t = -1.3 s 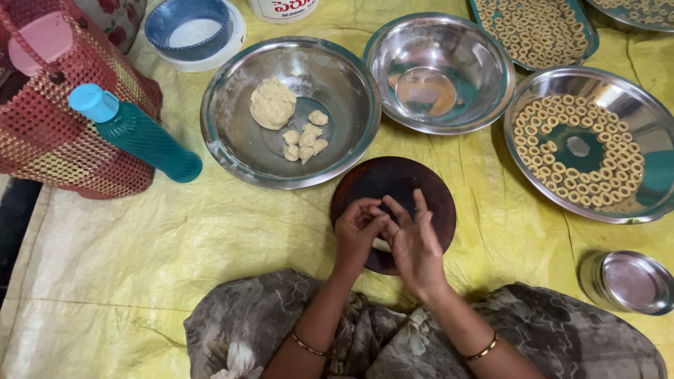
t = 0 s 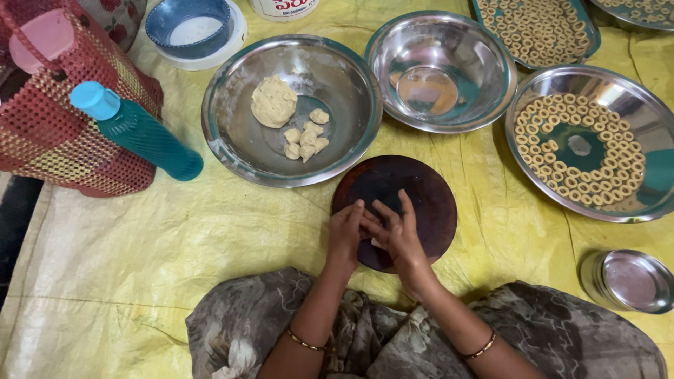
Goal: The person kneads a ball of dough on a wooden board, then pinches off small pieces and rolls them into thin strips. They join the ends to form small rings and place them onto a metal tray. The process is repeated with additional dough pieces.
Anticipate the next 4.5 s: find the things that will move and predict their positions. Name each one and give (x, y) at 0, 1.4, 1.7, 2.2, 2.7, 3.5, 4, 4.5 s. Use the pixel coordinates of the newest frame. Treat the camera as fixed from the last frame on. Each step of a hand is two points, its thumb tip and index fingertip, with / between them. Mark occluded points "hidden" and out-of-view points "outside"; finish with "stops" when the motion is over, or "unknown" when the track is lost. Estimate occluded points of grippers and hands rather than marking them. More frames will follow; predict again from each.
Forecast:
small piece of pale dough: (378, 243) (378, 243) (378, 243) (378, 243) (378, 243) (380, 229) stops
left hand: (360, 202)/(370, 217) (361, 203)/(361, 226) (373, 210)/(379, 216) (386, 218)/(386, 221) (348, 196)/(367, 188) (332, 194)/(356, 193) (342, 196)/(361, 196) (378, 207)/(348, 183)
right hand: (396, 225)/(402, 192) (417, 205)/(418, 195) (400, 214)/(400, 203) (394, 217)/(403, 202) (397, 217)/(403, 200) (372, 198)/(396, 167) (378, 228)/(389, 199) (374, 224)/(387, 192)

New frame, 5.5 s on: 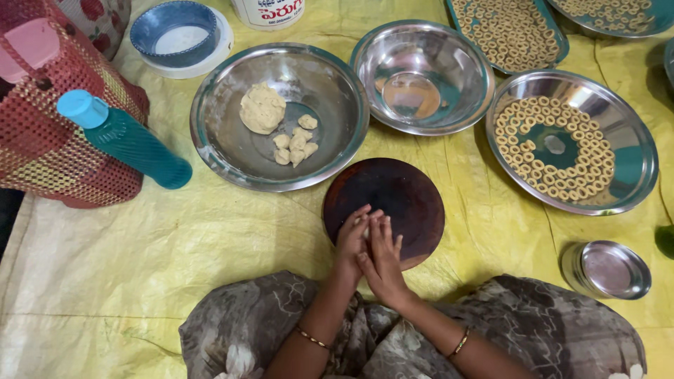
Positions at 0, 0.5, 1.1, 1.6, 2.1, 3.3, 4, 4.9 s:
left hand: (361, 217)/(371, 209) (352, 200)/(362, 225) (394, 234)/(389, 217) (385, 230)/(377, 204) (383, 226)/(377, 208) (380, 220)/(376, 208) (379, 218)/(375, 207) (373, 212)/(372, 205)
right hand: (363, 250)/(376, 219) (406, 213)/(397, 207) (426, 198)/(428, 187) (432, 192)/(433, 194) (442, 191)/(420, 205) (399, 218)/(396, 198) (402, 220)/(395, 195) (400, 213)/(400, 196)

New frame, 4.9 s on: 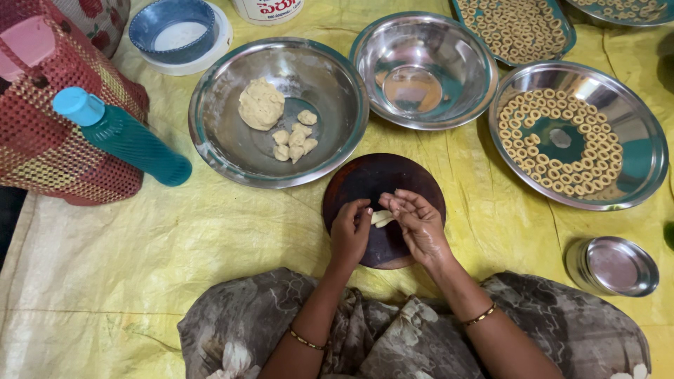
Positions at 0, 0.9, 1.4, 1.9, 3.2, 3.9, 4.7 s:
left hand: (370, 209)/(368, 202) (368, 211)/(366, 203) (368, 212)/(365, 204) (366, 213)/(363, 205) (358, 212)/(335, 192) (359, 211)/(342, 194) (360, 212)/(352, 199)
right hand: (397, 211)/(397, 193) (401, 208)/(404, 197) (399, 210)/(399, 195) (399, 222)/(400, 190) (404, 201)/(409, 183) (397, 208)/(392, 206) (400, 204)/(391, 212)

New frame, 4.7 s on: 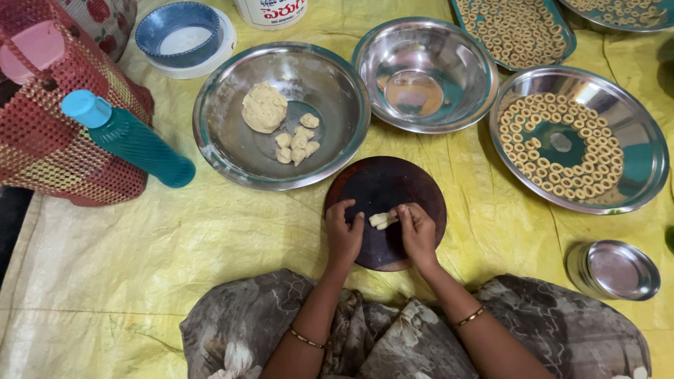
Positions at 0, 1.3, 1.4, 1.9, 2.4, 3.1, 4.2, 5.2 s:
left hand: (361, 214)/(354, 201) (367, 217)/(364, 210) stops
right hand: (401, 206)/(393, 214) (386, 218)/(385, 220) (389, 217)/(384, 216) (385, 219)/(382, 219) (402, 207)/(390, 206) (400, 215)/(397, 214) (394, 210)/(396, 215) (397, 208)/(394, 205)

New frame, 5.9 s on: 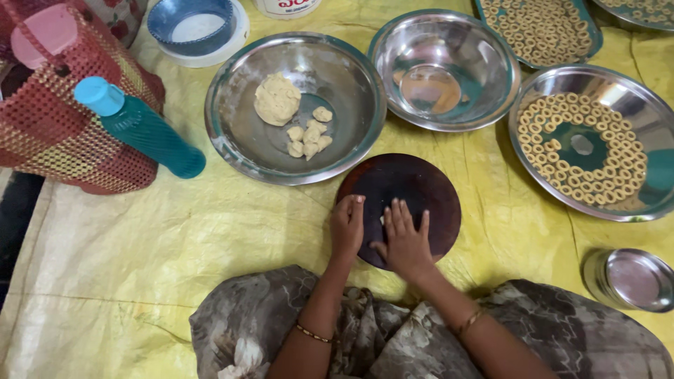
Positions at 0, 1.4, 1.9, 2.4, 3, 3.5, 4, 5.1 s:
small piece of pale dough: hidden (379, 201) (398, 187) (417, 173) (394, 220) (392, 247) (393, 191) (387, 193)
right hand: (374, 244)/(387, 209) (372, 206)/(390, 180) (370, 232)/(358, 215) (425, 179)/(417, 162) (397, 231)/(401, 206) (355, 268)/(367, 231) (386, 174)/(397, 140) (383, 178)/(398, 147)

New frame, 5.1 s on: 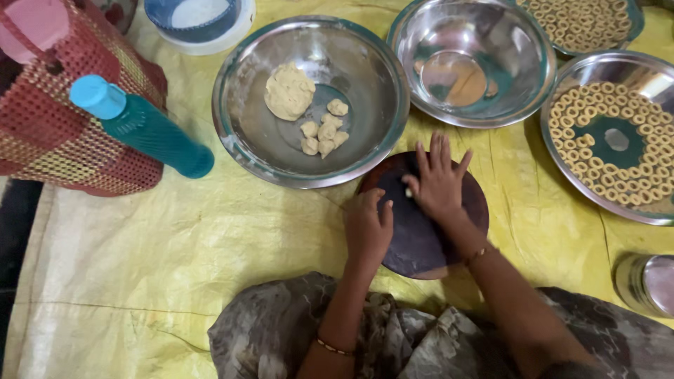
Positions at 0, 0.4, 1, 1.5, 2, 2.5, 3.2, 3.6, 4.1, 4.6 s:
small piece of pale dough: (410, 193) (407, 189) (415, 247) (413, 248) (427, 212) (402, 273) (407, 205) (407, 251) (388, 227) (389, 223)
left hand: (389, 202)/(382, 193) (396, 205)/(389, 195) (397, 222)/(392, 214) (449, 272)/(432, 231) (450, 183)/(434, 148) (438, 320)/(422, 269) (447, 163)/(419, 129) (443, 268)/(429, 228) (451, 221)/(428, 181) (454, 226)/(441, 182)
right hand: (404, 175)/(421, 142) (406, 169)/(433, 138) (441, 246)/(447, 219) (506, 211)/(471, 206) (511, 202)/(478, 195) (522, 204)/(490, 195) (521, 203)/(484, 192) (510, 204)/(476, 195) (500, 203)/(469, 196) (517, 201)/(484, 192)

